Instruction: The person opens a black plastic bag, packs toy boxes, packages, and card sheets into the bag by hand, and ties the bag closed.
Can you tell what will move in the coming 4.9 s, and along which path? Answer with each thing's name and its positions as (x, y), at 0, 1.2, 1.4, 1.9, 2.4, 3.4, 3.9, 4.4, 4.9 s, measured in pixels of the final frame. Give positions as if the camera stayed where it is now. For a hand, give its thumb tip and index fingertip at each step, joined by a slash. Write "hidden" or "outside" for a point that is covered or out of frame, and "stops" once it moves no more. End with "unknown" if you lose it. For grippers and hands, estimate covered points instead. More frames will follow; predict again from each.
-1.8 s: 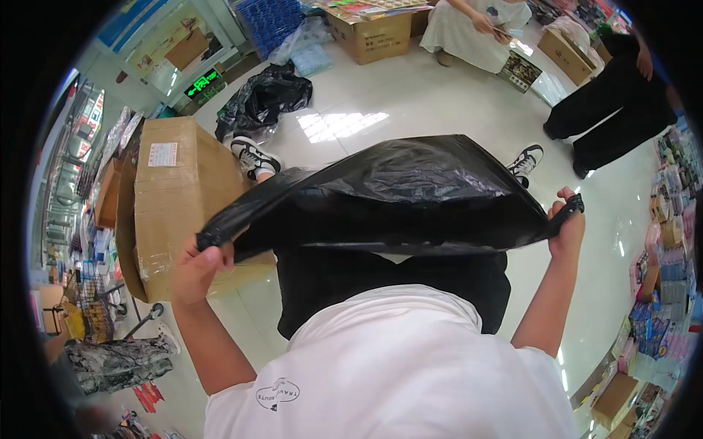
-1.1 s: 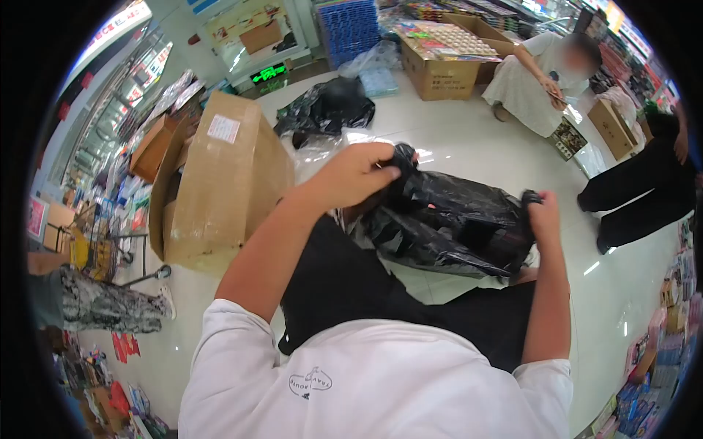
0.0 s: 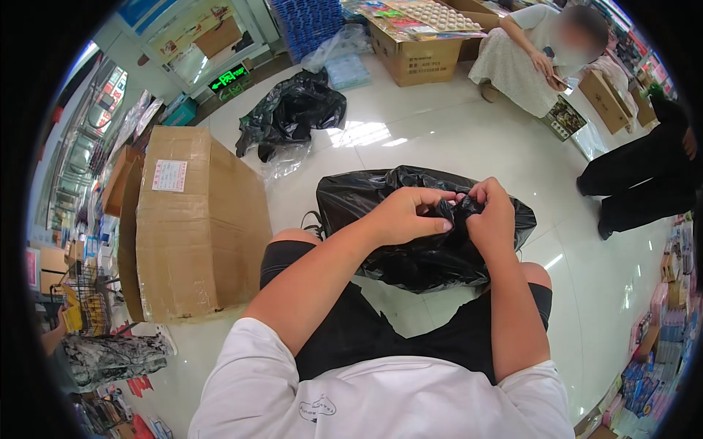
filled black plastic bag: (423, 233) (449, 237) (450, 241) (446, 231) (430, 249) (422, 249) (414, 246) (417, 249) (400, 234)
left hand: (448, 224)/(451, 214) (466, 236)/(462, 230) (459, 239)/(455, 232) (232, 138)/(235, 138) (239, 183)/(231, 183) (397, 271)/(396, 254) (393, 238)/(382, 221) (413, 231)/(401, 245) (430, 258)/(404, 265)
right hand: (477, 211)/(482, 201) (491, 245)/(477, 225) (477, 259)/(475, 234) (591, 210)/(583, 233) (575, 285)/(573, 272) (563, 306)/(553, 280) (553, 303)/(543, 277) (513, 277)/(519, 266) (437, 248)/(427, 222)

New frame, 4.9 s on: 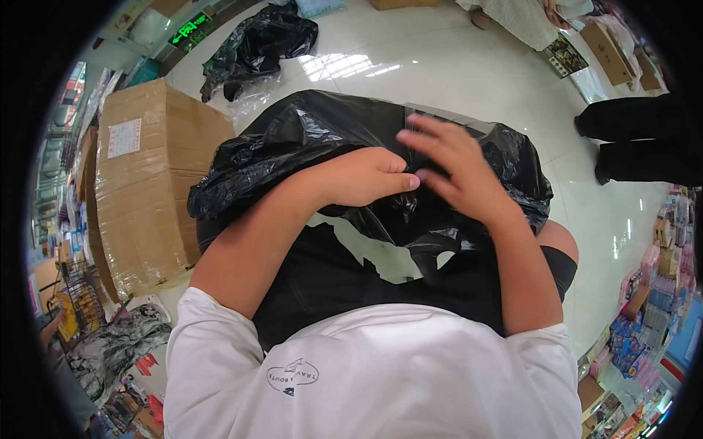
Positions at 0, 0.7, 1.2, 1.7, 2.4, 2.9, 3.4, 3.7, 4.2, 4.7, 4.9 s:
filled black plastic bag: (379, 154) (379, 162) (372, 164) (381, 166) (379, 166) (385, 163) (393, 160) (400, 166) (399, 171) (388, 178) (384, 174)
left hand: (417, 182)/(385, 191) (390, 127)/(396, 97) (399, 112)/(400, 69) (419, 122)/(408, 95) (402, 106)/(380, 101) (406, 100)/(386, 94) (402, 119)/(388, 100) (420, 145)/(416, 118) (419, 151)/(409, 116) (406, 149)/(390, 147) (385, 144)/(380, 145)
right hand: (426, 171)/(412, 137) (431, 117)/(416, 104) (388, 143)/(373, 129) (396, 160)/(391, 155) (403, 123)/(398, 134) (426, 121)/(409, 118) (432, 120)/(421, 116) (432, 125)/(421, 118) (425, 138)/(422, 124) (430, 131)/(422, 120) (424, 132)/(417, 124)

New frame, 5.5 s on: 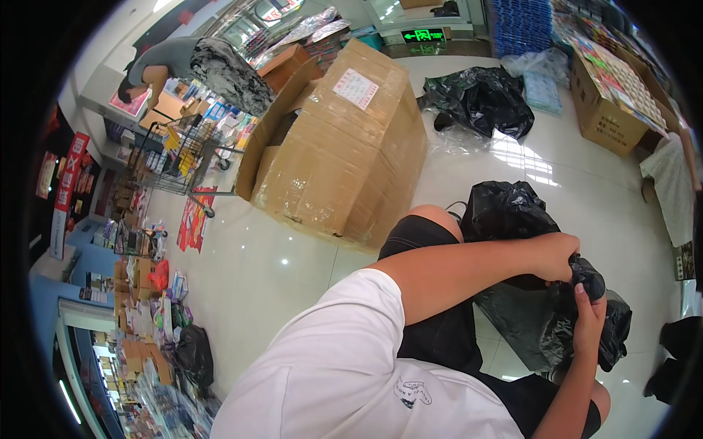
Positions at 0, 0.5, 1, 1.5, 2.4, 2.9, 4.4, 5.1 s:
filled black plastic bag: (540, 285) (542, 282) (552, 288) (554, 289) (557, 284) (562, 283) (561, 283) (570, 296)
left hand: (565, 275)/(570, 260) (579, 269)/(573, 256) (562, 288)/(544, 284) (576, 278)/(570, 279) (570, 246)/(554, 242) (552, 277)/(540, 269) (585, 256)/(584, 247) (592, 275)/(596, 265)
right hand: (581, 285)/(578, 273) (578, 283)/(577, 271) (580, 282)/(578, 286) (583, 284)/(580, 279) (609, 275)/(602, 274) (596, 272)/(587, 270) (598, 259)/(599, 255) (583, 281)/(575, 275)

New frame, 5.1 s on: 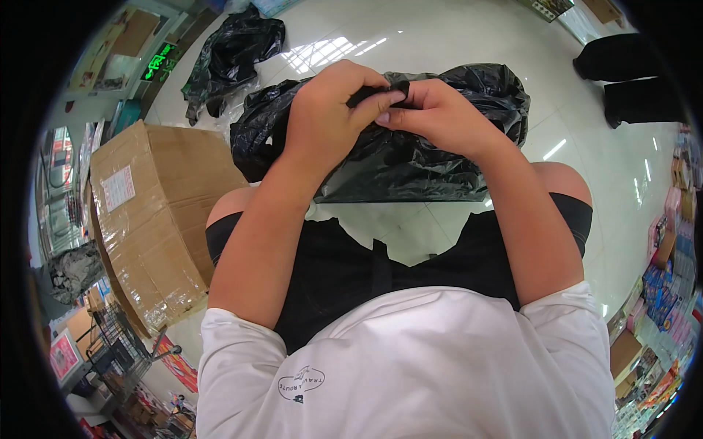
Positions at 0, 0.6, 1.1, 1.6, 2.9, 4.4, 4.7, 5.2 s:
left hand: (388, 97)/(380, 83) (392, 106)/(383, 98) (393, 108)/(388, 91) (391, 99)/(391, 85) (390, 108)/(372, 99) (363, 70)/(357, 63) (333, 57)/(324, 56) (319, 48)/(311, 49)
right hand: (383, 114)/(372, 117) (403, 81)/(402, 79) (406, 94)/(402, 84) (407, 103)/(404, 93) (406, 112)/(403, 102) (416, 121)/(411, 109) (421, 147)/(416, 135) (454, 139)/(454, 104)

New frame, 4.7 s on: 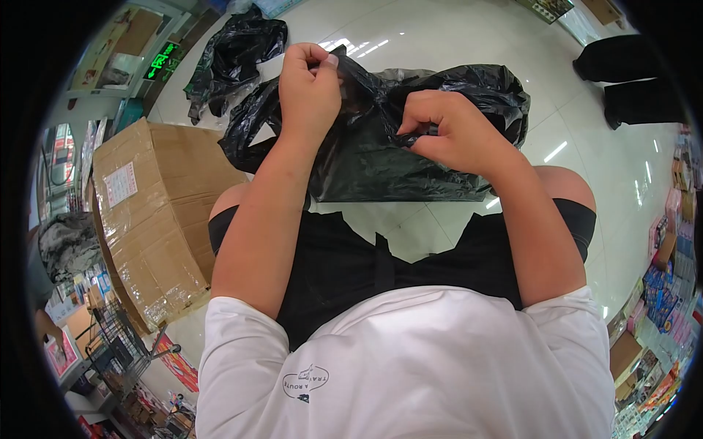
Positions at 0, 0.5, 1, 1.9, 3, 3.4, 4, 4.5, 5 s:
filled black plastic bag: (373, 134) (379, 131) (390, 132) (407, 121) (391, 128) stops
left hand: (334, 56)/(326, 55) (321, 47)/(313, 48) (328, 54)/(322, 44) (425, 160)/(406, 144) (438, 183)/(405, 169) (419, 176)/(398, 176) (443, 174)/(410, 186) (433, 180)/(443, 181) (447, 159)/(438, 168)
right hand: (420, 143)/(415, 132) (453, 136)/(453, 103) (482, 129)/(495, 102) (572, 367)/(566, 359) (488, 128)/(476, 121) (537, 131)/(512, 106) (465, 124)/(439, 106) (477, 118)/(462, 102) (467, 135)/(448, 127)

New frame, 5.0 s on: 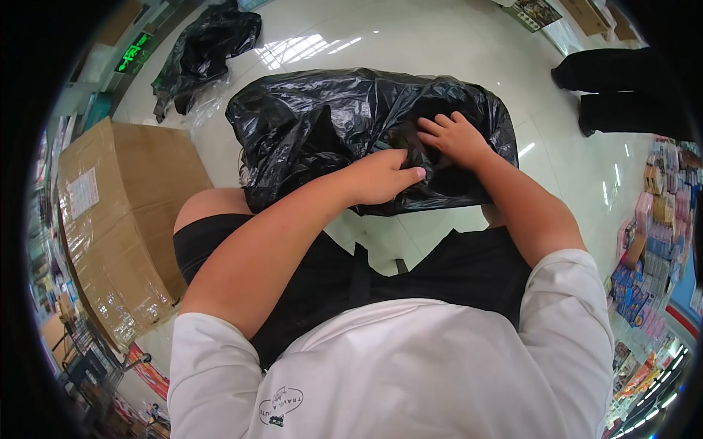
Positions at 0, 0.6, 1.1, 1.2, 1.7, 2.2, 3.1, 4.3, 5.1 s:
filled black plastic bag: (369, 137) (382, 139) (381, 171) (383, 169) (393, 165) (392, 151) (400, 152) (390, 148) (394, 148)
left hand: (423, 173)/(413, 180) (419, 138)/(412, 137) (436, 135)/(431, 128) (436, 133)/(432, 127) (444, 133)/(432, 101) (421, 103)/(432, 96) (410, 115)/(432, 110) (406, 103)/(393, 97) (416, 97)/(419, 97)
right hand: (441, 144)/(423, 134) (448, 128)/(443, 122) (474, 163)/(457, 159) (449, 180)/(436, 172) (438, 138)/(440, 124) (421, 124)/(424, 113) (444, 95)/(433, 116) (428, 126)/(421, 112) (437, 122)/(430, 106)

